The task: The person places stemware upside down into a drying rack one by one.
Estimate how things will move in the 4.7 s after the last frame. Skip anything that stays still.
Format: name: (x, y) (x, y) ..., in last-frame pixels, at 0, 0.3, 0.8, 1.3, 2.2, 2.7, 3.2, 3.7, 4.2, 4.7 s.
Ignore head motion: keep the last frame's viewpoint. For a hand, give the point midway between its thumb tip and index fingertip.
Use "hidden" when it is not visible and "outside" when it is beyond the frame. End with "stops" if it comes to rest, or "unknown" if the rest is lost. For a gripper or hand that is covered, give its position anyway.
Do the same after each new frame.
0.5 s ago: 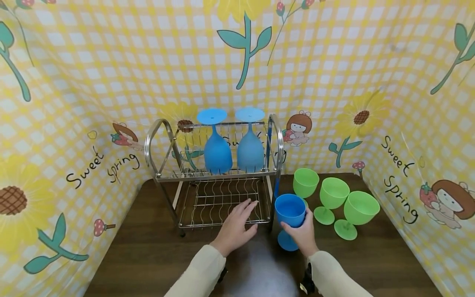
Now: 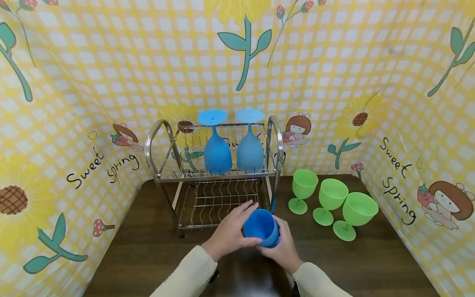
blue plastic goblet: (263, 231) (256, 238) (253, 240) (250, 235) (254, 222) (257, 217) (262, 215) (264, 212) (261, 214) (260, 209)
left hand: (253, 221) (249, 228) (240, 237) (235, 233) (232, 226) (232, 223) (236, 230) (237, 228) (231, 224) (182, 195)
right hand: (256, 228) (247, 235) (239, 237) (234, 232) (260, 218) (256, 216) (255, 211) stops

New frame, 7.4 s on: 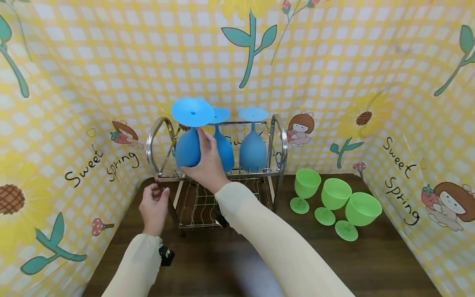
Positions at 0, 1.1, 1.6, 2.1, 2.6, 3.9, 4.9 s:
left hand: (157, 186) (158, 189) (158, 190) (158, 190) (158, 190) (189, 217) (255, 231)
right hand: (183, 147) (176, 142) (176, 143) (178, 145) (179, 146) (252, 212) (358, 213)

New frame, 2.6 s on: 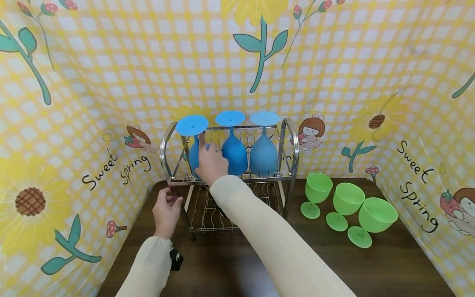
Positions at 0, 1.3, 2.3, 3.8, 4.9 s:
green plastic goblet: (373, 219) (373, 219) (373, 219) (378, 221) (292, 232)
left hand: (170, 193) (200, 220) (265, 235) (286, 242) (276, 231)
right hand: (191, 150) (263, 216) (372, 218) (368, 214) (277, 231)

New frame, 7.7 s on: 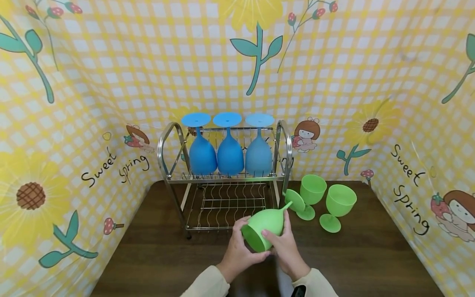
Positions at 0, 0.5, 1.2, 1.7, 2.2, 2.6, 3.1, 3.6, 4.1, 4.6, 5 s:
green plastic goblet: (270, 224) (275, 220) (274, 223) (264, 227) (259, 214) (256, 210) (257, 209) (255, 205) (254, 204) (256, 206) (255, 208)
left hand: (251, 236) (249, 229) (193, 202) (164, 190) (167, 190) stops
right hand: (267, 217) (270, 214) (266, 222) (255, 228) (251, 215) (247, 212) (248, 212) (247, 207) (245, 203) (247, 207) (248, 209)

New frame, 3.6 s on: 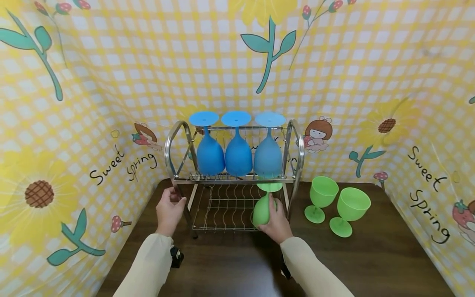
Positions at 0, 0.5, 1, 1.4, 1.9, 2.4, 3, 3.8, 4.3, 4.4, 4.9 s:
left hand: (175, 193) (175, 193) (175, 193) (175, 192) (176, 193) (176, 193) (178, 209) (272, 246) (286, 253) stops
right hand: (255, 208) (253, 204) (254, 209) (256, 211) (255, 212) (256, 221) (324, 232) (360, 233) (363, 219) (361, 216) (352, 211)

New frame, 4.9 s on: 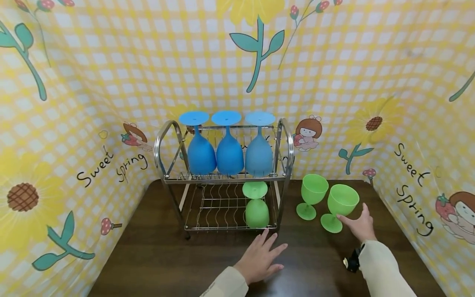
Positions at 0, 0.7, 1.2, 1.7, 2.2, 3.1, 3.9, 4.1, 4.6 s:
green plastic goblet: (340, 206) (341, 206) (340, 205) (338, 205) (339, 212) (305, 246) (281, 255) (275, 255) (269, 257)
left hand: (276, 253) (275, 252) (274, 254) (276, 254) (276, 252) (274, 243) (264, 247) (259, 248) (250, 253)
right hand: (341, 208) (335, 202) (335, 203) (331, 202) (331, 209) (298, 245) (265, 251) (259, 252) (252, 253)

